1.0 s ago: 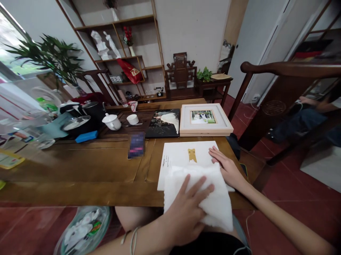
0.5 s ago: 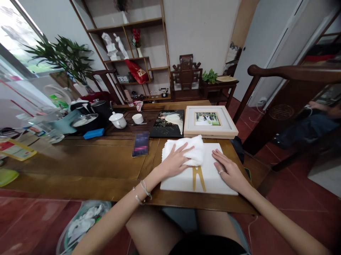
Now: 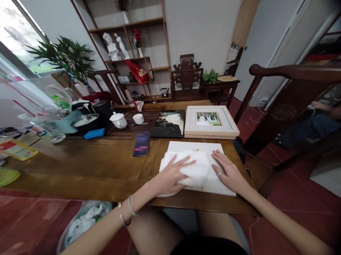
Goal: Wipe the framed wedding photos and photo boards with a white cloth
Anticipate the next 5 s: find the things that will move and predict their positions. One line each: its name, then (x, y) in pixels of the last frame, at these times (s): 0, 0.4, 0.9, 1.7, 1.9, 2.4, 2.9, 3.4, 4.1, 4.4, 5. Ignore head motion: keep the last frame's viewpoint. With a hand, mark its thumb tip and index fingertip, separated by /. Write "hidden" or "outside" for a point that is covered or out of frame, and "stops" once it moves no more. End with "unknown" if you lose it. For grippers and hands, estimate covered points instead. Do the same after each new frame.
white cloth: (185, 169) (181, 152) (182, 155) (179, 145) (178, 157) (176, 148) (187, 181) (179, 155) (179, 150) (183, 177) (197, 147)
left hand: (186, 184)/(194, 180) (187, 165)/(191, 162) (185, 167)/(192, 163) (184, 159)/(188, 156) (182, 173)/(189, 169) (182, 159)/(187, 155) (184, 201)/(192, 196) (178, 171)/(186, 168) (181, 164)/(186, 161) (182, 193)/(188, 189) (207, 152)/(208, 148)
right hand: (214, 165)/(210, 154) (210, 163)/(207, 152) (208, 159)/(205, 151) (208, 159)/(204, 152) (209, 162)/(204, 153) stops

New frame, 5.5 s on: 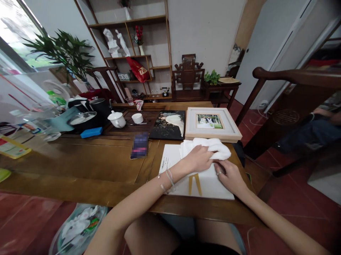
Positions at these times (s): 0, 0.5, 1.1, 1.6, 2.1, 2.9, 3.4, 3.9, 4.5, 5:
white cloth: (205, 152) (193, 173) (191, 181) (184, 185) (179, 153) (180, 152) (179, 189) (175, 160) (179, 153) (184, 180)
left hand: (212, 158)/(211, 156) (203, 189)/(203, 183) (199, 199)/(199, 192) (186, 204)/(192, 199) (183, 168)/(189, 163) (183, 165)/(187, 163) (171, 205)/(184, 204) (175, 175)/(182, 174) (187, 167)/(192, 161) (186, 196)/(196, 191)
right hand: (217, 165)/(212, 162) (216, 164)/(209, 157) (213, 166)/(208, 157) (213, 165)/(208, 157) (211, 167)/(206, 158) stops

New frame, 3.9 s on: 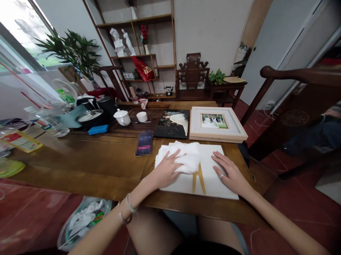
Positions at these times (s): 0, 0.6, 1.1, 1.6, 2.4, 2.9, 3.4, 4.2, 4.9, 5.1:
white cloth: (178, 158) (183, 151) (188, 178) (188, 165) (200, 152) (198, 172) (200, 194) (203, 151) (188, 169) (186, 151)
left hand: (179, 173)/(185, 172) (191, 165)/(195, 160) (190, 193)/(200, 189) (192, 181)/(200, 176) (208, 163)/(209, 159) (207, 193)/(206, 185) (203, 210)/(204, 204) (213, 152)/(212, 152) (191, 187)/(198, 178) (195, 166)/(198, 160)

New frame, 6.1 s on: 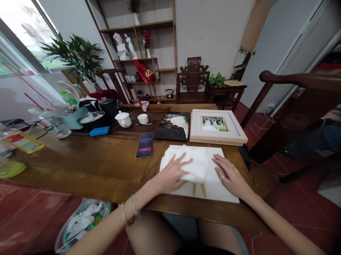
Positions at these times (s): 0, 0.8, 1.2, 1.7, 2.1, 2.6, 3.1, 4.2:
white cloth: (184, 164) (188, 175) (186, 156) (199, 190) (184, 153) (184, 163) (196, 173) (196, 162)
left hand: (186, 180)/(193, 176) (188, 192)/(197, 186) (190, 169)/(195, 165) (194, 208)/(204, 202) (187, 166)/(193, 163) (186, 178)/(193, 175) (201, 194)/(207, 189) (197, 177)/(206, 171)

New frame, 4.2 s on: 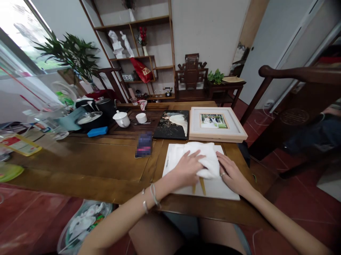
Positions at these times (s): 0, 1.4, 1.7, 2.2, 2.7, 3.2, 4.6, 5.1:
white cloth: (195, 160) (179, 150) (191, 187) (189, 169) (186, 152) (184, 182) (172, 183) (173, 152)
left hand: (197, 175)/(206, 169) (181, 162)/(191, 158) (193, 205)/(202, 196) (196, 187)/(200, 181) (194, 167)/(197, 161) (184, 200)/(195, 192) (173, 199)/(180, 195) (179, 165)/(184, 159)

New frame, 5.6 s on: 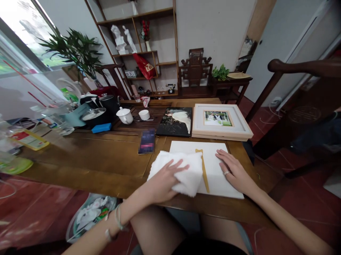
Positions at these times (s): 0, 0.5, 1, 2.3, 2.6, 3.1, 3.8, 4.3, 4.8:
white cloth: (176, 171) (177, 166) (187, 153) (205, 180) (199, 164) (196, 154) (193, 148) (193, 181) (186, 178)
left hand: (177, 188)/(188, 182) (180, 183)/(188, 178) (193, 166)/(198, 160) (218, 198)/(215, 191) (210, 181)/(209, 176) (208, 166)/(212, 162) (205, 156)/(207, 152) (194, 202)/(205, 191) (190, 191)/(198, 182)

